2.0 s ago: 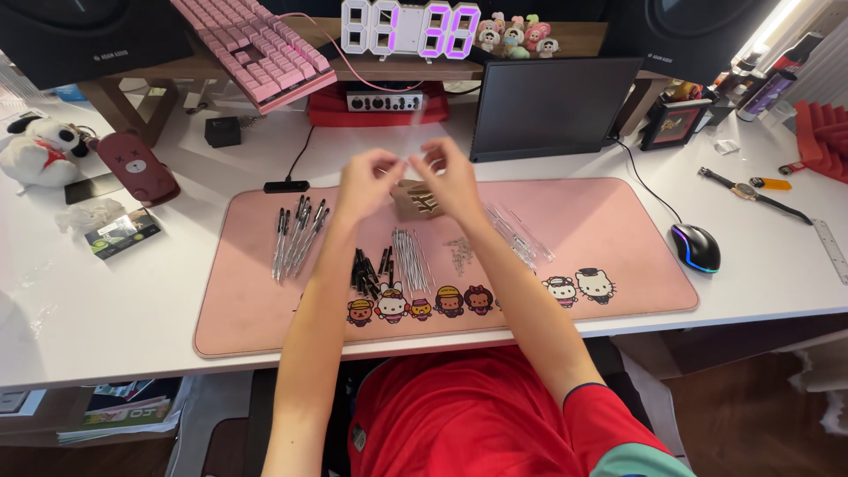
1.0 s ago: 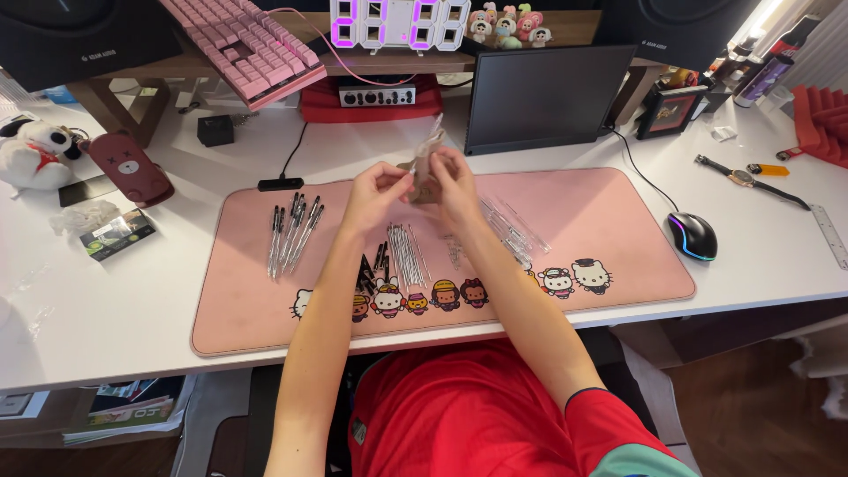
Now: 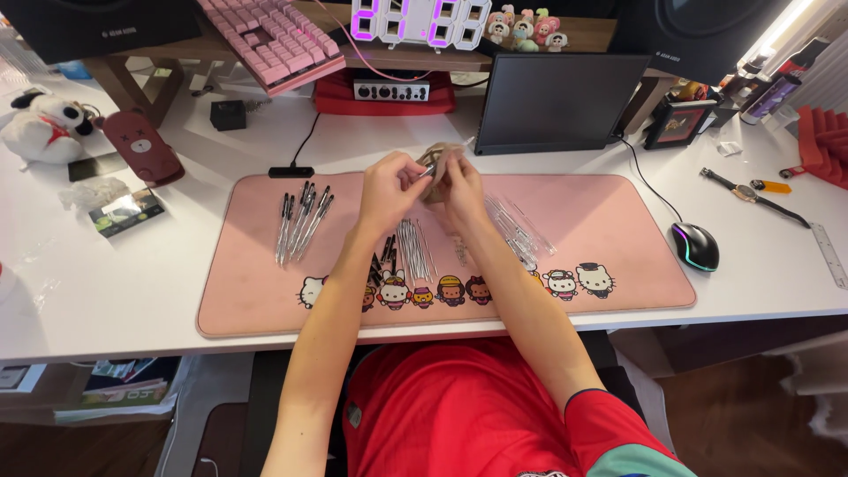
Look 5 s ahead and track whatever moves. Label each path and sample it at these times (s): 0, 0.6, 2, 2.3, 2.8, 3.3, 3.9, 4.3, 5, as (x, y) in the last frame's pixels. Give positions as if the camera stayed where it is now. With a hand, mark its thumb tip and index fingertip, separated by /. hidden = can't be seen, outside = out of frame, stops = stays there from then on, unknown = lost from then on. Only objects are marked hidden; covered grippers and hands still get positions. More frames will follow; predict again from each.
clear pen barrel: (444, 158) (438, 157) (431, 163) (423, 160) (423, 159) (444, 155) (419, 155) (411, 152) (432, 161)
left hand: (430, 180)/(425, 173) (424, 177)/(419, 170) (420, 165)/(419, 174) (411, 158)/(405, 158) (423, 167)/(420, 154) (433, 183)/(430, 169) (408, 152)/(408, 154) (412, 155)/(413, 147) (429, 171)/(425, 173)
right hand: (449, 154)/(442, 153) (439, 155)/(434, 158) (459, 148)/(454, 151) (464, 152)/(460, 155) (467, 148)/(463, 156) (444, 156)/(441, 164) (459, 149)/(457, 159) (453, 152)/(450, 163) (444, 154)/(441, 162)

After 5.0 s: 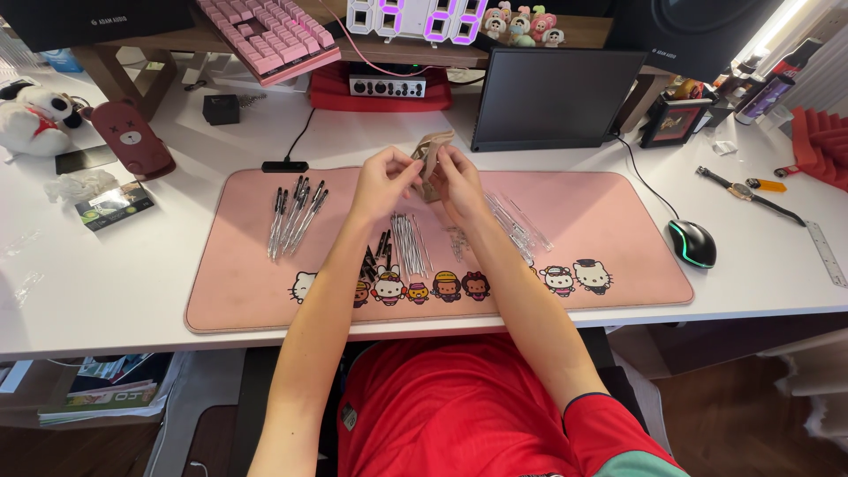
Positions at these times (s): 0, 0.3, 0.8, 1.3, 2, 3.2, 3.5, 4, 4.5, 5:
right hand: (438, 147)/(435, 156) (435, 148)/(430, 156) (436, 149)/(432, 158) (434, 146)/(426, 155) (454, 139)/(446, 149) (457, 141)/(448, 141) (456, 141)/(449, 149) (460, 140)/(455, 152) (441, 142)/(440, 156) (447, 140)/(445, 151)

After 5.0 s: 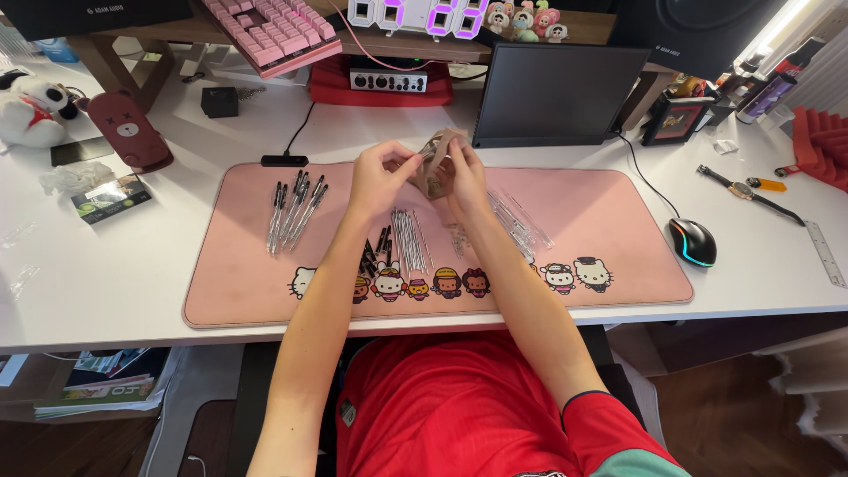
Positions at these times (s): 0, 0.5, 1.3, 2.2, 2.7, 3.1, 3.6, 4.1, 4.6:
right hand: (449, 136)/(447, 147) (461, 138)/(456, 150) (461, 138)/(455, 147) (445, 141)/(440, 155) (445, 142)/(442, 158) (452, 138)/(449, 153) (445, 138)/(446, 155) (427, 145)/(427, 159) (428, 145)/(430, 160)

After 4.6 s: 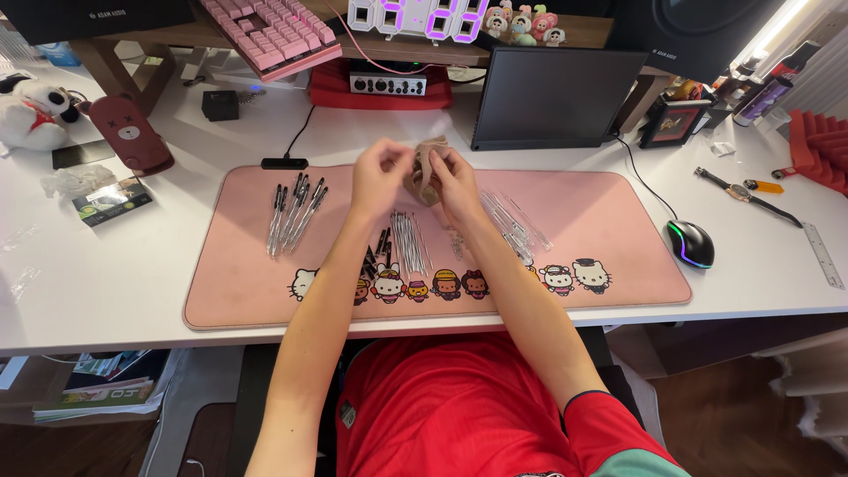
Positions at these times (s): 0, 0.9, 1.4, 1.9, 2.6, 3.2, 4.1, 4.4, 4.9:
brown cloth with logo: (425, 170) (408, 166) (436, 177) stops
clear pen barrel: (412, 158) (380, 125) (393, 144) (393, 145) (419, 132) (427, 154) (432, 157) stops
left hand: (412, 152)/(411, 154) (375, 131)/(368, 128) (383, 130)/(383, 130) (382, 129)/(382, 131) (405, 148)/(402, 143) (415, 159)/(412, 154) stops
right hand: (427, 148)/(429, 163) (424, 187)/(425, 177) (445, 231)/(448, 224) (443, 229)/(446, 222) (479, 139)/(478, 136) (488, 137)/(488, 134) (472, 143)/(469, 140) stops

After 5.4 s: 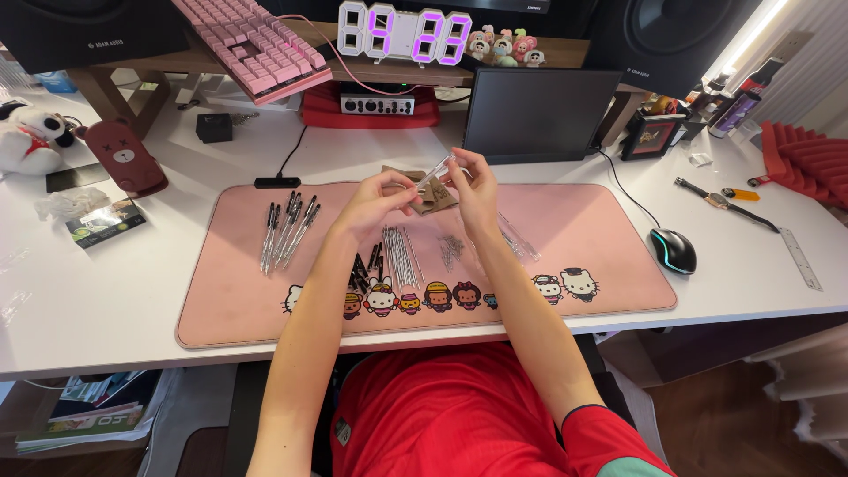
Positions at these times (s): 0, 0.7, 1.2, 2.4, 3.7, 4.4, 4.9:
brown cloth with logo: (429, 195) (429, 195) (429, 195) (429, 195) (429, 195) (390, 188) (394, 165)
clear pen barrel: (429, 179) (421, 194) (418, 195) (368, 190) hidden hidden hidden
small silver pen tip: (450, 155) (441, 161) (434, 168) hidden hidden hidden hidden
thin white pen refill: hidden hidden hidden hidden (418, 208) (380, 160) (377, 157)
left hand: (417, 192)/(416, 185) (420, 197)/(421, 193) (421, 198)/(422, 194) (369, 199)/(361, 198) (398, 170)/(401, 180) (384, 169)/(388, 170) (378, 166)/(384, 168)
right hand: (453, 162)/(454, 147) (442, 169)/(444, 157) (437, 169)/(430, 164) (419, 231)/(421, 233) (408, 187)/(417, 191) (399, 196)/(402, 187) (414, 170)/(413, 166)

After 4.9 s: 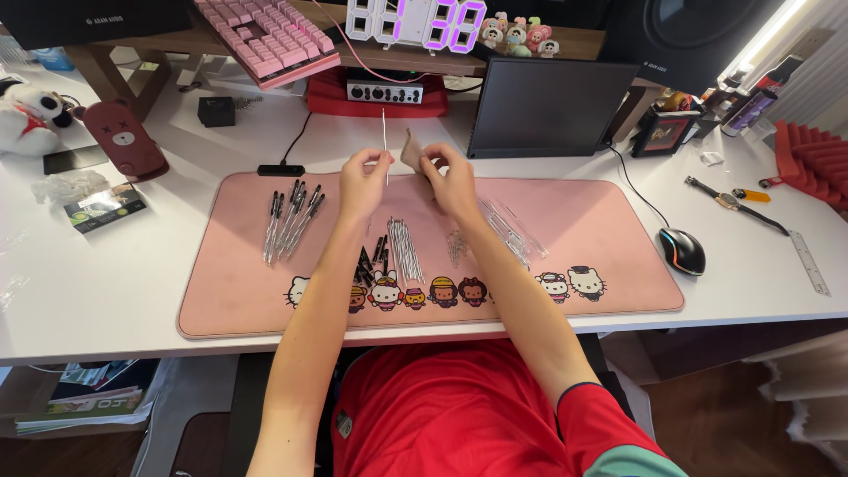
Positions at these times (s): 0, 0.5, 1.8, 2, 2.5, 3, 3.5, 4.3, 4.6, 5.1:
brown cloth with logo: (413, 156) (418, 166) (424, 178) (428, 176) (432, 177) (429, 178) (430, 180) (427, 180) stops
thin white pen refill: (386, 146) (403, 155) (422, 168) (424, 170) (427, 171) (422, 157) (423, 174) (411, 162) (390, 153) (414, 173)
left hand: (386, 155)/(392, 157) (406, 164)/(409, 164) (425, 180)/(424, 184) (426, 181)/(425, 183) (426, 176)/(424, 183) (416, 163)/(418, 172) (426, 175)/(425, 181) (418, 163)/(419, 153) (388, 146)/(394, 149) (420, 163)/(418, 165)
right hand: (423, 160)/(422, 156) (413, 172)/(420, 164) (426, 160)/(424, 169) (432, 155)/(432, 169) (446, 147)/(445, 166) (441, 148)/(437, 158) (440, 152)/(437, 165) (438, 149)/(439, 165) (446, 145)/(446, 162) (423, 157)/(420, 163)

